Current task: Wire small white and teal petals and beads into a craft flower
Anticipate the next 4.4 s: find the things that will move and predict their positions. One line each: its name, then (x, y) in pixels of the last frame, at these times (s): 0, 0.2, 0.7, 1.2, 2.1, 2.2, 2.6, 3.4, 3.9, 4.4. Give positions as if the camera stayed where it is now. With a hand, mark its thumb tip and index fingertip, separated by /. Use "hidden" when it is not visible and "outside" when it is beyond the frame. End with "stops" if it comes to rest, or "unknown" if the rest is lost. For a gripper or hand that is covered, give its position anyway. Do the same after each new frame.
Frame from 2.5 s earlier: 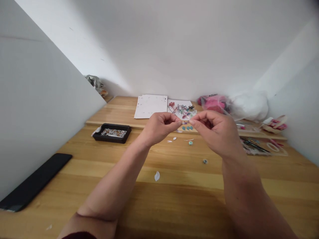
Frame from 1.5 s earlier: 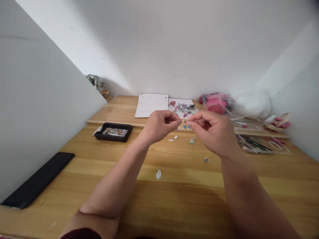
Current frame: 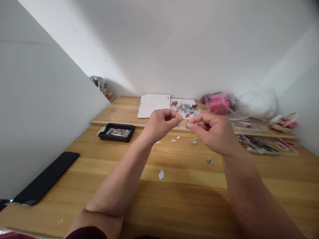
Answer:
small white petal piece with wire: (184, 119) (186, 124) (186, 120) (188, 126) (184, 121) (184, 121) (188, 130) (189, 127) (183, 120) (189, 128)
left hand: (183, 118)/(180, 121) (184, 125)/(182, 128) (184, 120)/(181, 122) (185, 130)/(184, 131) (183, 120)/(180, 122) (183, 121)/(181, 123) (188, 132)/(185, 134) (186, 130)/(185, 132) (183, 119)/(181, 122) (189, 129)/(186, 131)

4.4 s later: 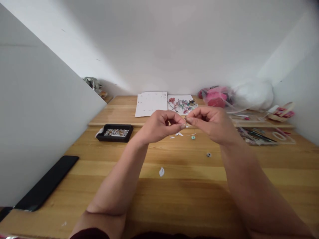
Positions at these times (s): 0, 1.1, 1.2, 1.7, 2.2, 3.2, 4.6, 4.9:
small white petal piece with wire: (186, 124) (180, 116) (181, 117) (186, 121) (182, 120) (185, 122) (184, 122) (186, 126)
left hand: (186, 125)/(183, 127) (179, 115)/(177, 118) (179, 116)/(177, 119) (186, 122)/(182, 124) (182, 122)/(180, 124) (183, 123)/(180, 125) (183, 123)/(180, 126) (186, 127)/(183, 129)

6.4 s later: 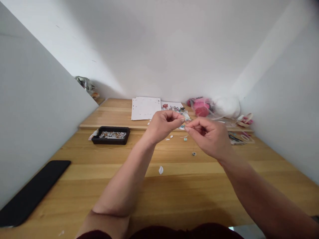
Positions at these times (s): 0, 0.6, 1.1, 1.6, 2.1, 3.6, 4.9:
small white petal piece with wire: (185, 122) (190, 125) (193, 128) (189, 124) (191, 126) (188, 125) (187, 122)
left hand: (185, 119)/(182, 122) (191, 126)/(187, 127) (192, 129)/(188, 131) (189, 122)/(185, 125) (191, 127)/(188, 129) (188, 124)/(185, 126) (187, 122)/(185, 124)
right hand: (188, 128)/(189, 131) (191, 122)/(193, 125) (195, 128)/(197, 130) (191, 130)/(194, 134) (191, 122)/(194, 123) (195, 126)/(193, 132) (193, 129)/(193, 133)

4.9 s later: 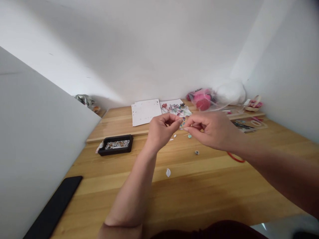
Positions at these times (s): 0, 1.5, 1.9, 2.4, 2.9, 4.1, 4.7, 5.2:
left hand: (183, 120)/(181, 123) (186, 124)/(182, 126) (182, 119)/(178, 122) (186, 125)/(182, 127) (186, 125)/(181, 128) (186, 126)/(183, 128) (182, 122)/(179, 124) (186, 125)/(182, 126)
right hand: (189, 128)/(191, 132) (185, 117)/(188, 119) (187, 126)/(189, 129) (185, 120)/(188, 122) (188, 123)/(190, 125) (185, 122)/(189, 123) (185, 127)/(189, 130) (183, 120)/(187, 122)

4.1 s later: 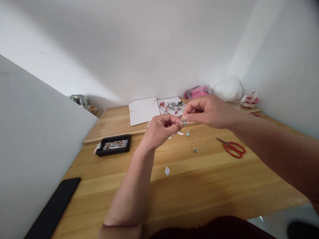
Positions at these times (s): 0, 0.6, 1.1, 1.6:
right hand: (183, 120)/(187, 121) (182, 125)/(186, 128) (180, 117)/(184, 119) (185, 122)/(186, 125)

